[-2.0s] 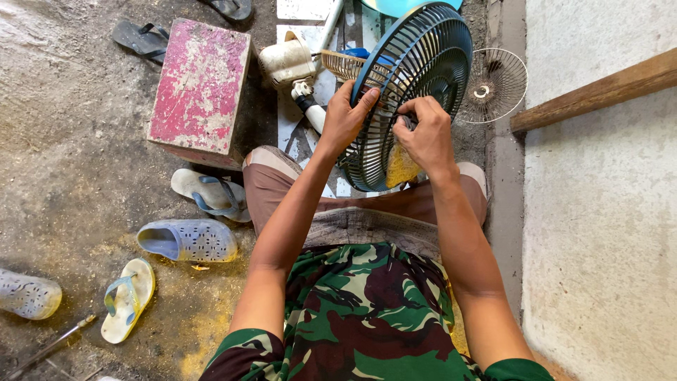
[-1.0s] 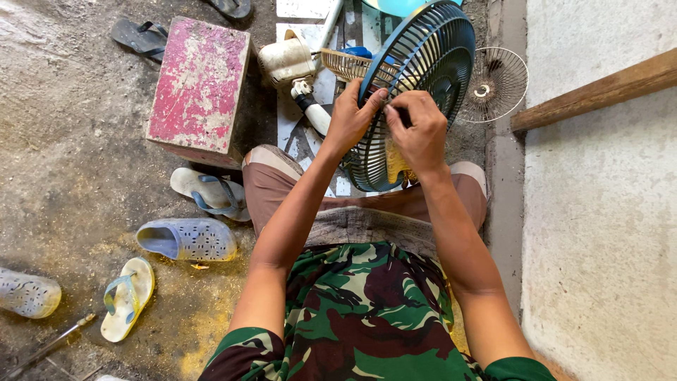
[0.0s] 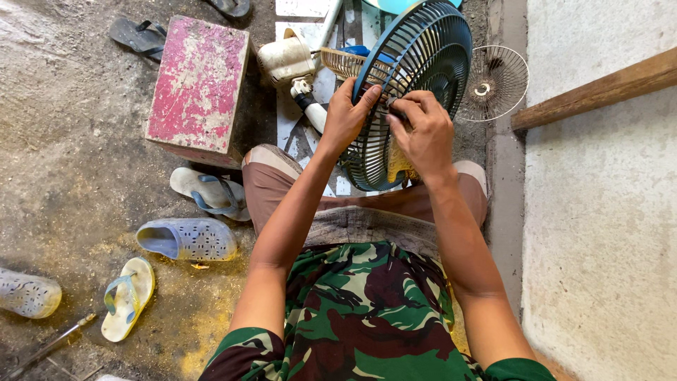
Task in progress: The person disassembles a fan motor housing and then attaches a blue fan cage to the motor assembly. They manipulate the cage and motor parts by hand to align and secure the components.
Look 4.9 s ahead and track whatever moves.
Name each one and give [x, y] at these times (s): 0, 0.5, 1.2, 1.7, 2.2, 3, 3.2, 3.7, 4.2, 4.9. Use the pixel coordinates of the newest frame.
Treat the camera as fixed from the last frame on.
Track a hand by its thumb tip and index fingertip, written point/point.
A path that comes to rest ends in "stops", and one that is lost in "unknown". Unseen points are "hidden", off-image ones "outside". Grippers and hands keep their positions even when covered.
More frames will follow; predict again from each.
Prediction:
left hand: [378, 88]/[372, 90] [380, 89]/[375, 90] [380, 89]/[375, 91] [380, 90]/[375, 91] [378, 88]/[376, 89] [378, 88]/[374, 88] [380, 90]/[376, 94] [378, 88]/[374, 91] [378, 88]/[374, 91] [382, 108]/[374, 90]
right hand: [391, 117]/[397, 106] [387, 110]/[386, 102] [397, 115]/[396, 107] [401, 116]/[400, 109] [405, 106]/[405, 98] [400, 116]/[397, 105] [403, 119]/[405, 106] [403, 120]/[405, 110] [396, 119]/[396, 107] [396, 124]/[397, 113]

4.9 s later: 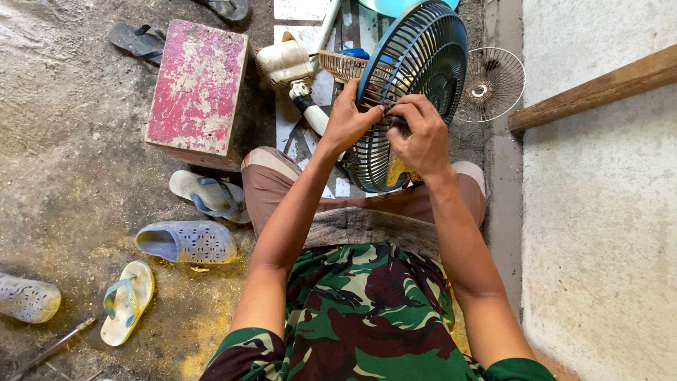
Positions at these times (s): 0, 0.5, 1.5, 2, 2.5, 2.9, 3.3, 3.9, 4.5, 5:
right hand: [394, 124]/[395, 113] [389, 120]/[398, 114] [393, 113]/[393, 106] [392, 115]/[395, 107] [391, 116]/[394, 107] [401, 115]/[401, 106] [398, 117]/[397, 106] [402, 120]/[403, 109] [395, 113]/[400, 103] [393, 110]/[403, 107]

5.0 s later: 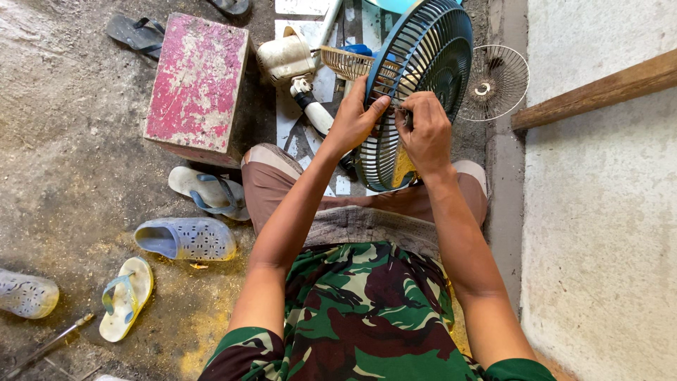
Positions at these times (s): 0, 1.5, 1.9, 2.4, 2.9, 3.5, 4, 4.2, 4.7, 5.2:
right hand: [396, 109]/[406, 105] [394, 119]/[392, 106] [402, 119]/[402, 102] [405, 114]/[405, 108] [390, 124]/[398, 111] [399, 111]/[401, 104] [398, 119]/[397, 109] [398, 124]/[397, 109] [398, 116]/[399, 106] [394, 121]/[393, 110]

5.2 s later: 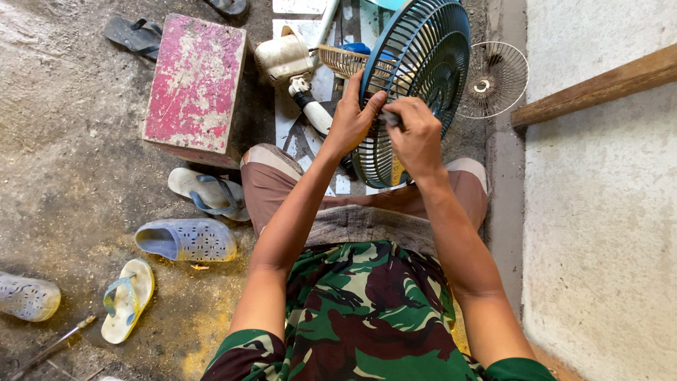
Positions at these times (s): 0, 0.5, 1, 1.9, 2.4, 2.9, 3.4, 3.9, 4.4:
small dark gray sandpaper piece: [391, 119] [392, 116] [393, 116] [415, 121] [403, 120] [394, 120] [393, 119] hidden hidden
right hand: [391, 119]/[390, 108] [390, 117]/[388, 104] [393, 117]/[389, 105] [411, 120]/[407, 109] [393, 115]/[397, 111] [387, 119]/[390, 110] [382, 116]/[390, 110] [386, 120]/[384, 110] [382, 114]/[385, 109]

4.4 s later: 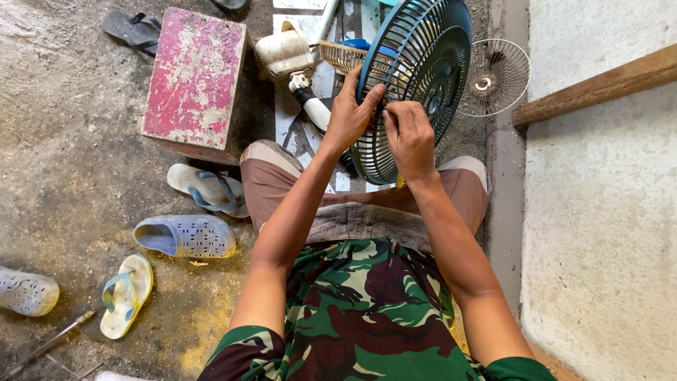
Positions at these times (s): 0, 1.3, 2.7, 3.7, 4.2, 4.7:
right hand: [384, 113]/[387, 108] [405, 116]/[403, 107] [407, 104]/[407, 95] [387, 105]/[390, 100] [390, 106]/[397, 103] [387, 117]/[386, 108]

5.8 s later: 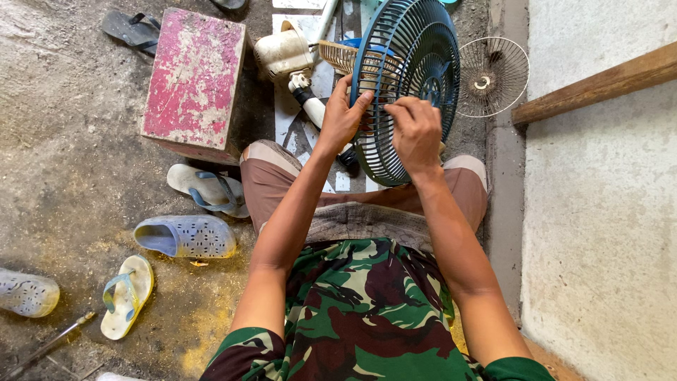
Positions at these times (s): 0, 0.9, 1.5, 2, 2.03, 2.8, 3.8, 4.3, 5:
left hand: [369, 92]/[365, 78] [364, 87]/[360, 70] [366, 84]/[358, 61] [369, 87]/[359, 61] [369, 87]/[358, 60] [371, 88]/[361, 61] [370, 89]/[358, 62] [368, 90]/[358, 64] [376, 96]/[366, 73]
right hand: [390, 109]/[387, 106] [394, 113]/[392, 109] [386, 113]/[387, 105] [396, 104]/[401, 101] [395, 106]/[401, 101] [390, 110]/[392, 107] [382, 110]/[384, 109] [404, 108]/[402, 99] [385, 112]/[389, 102]

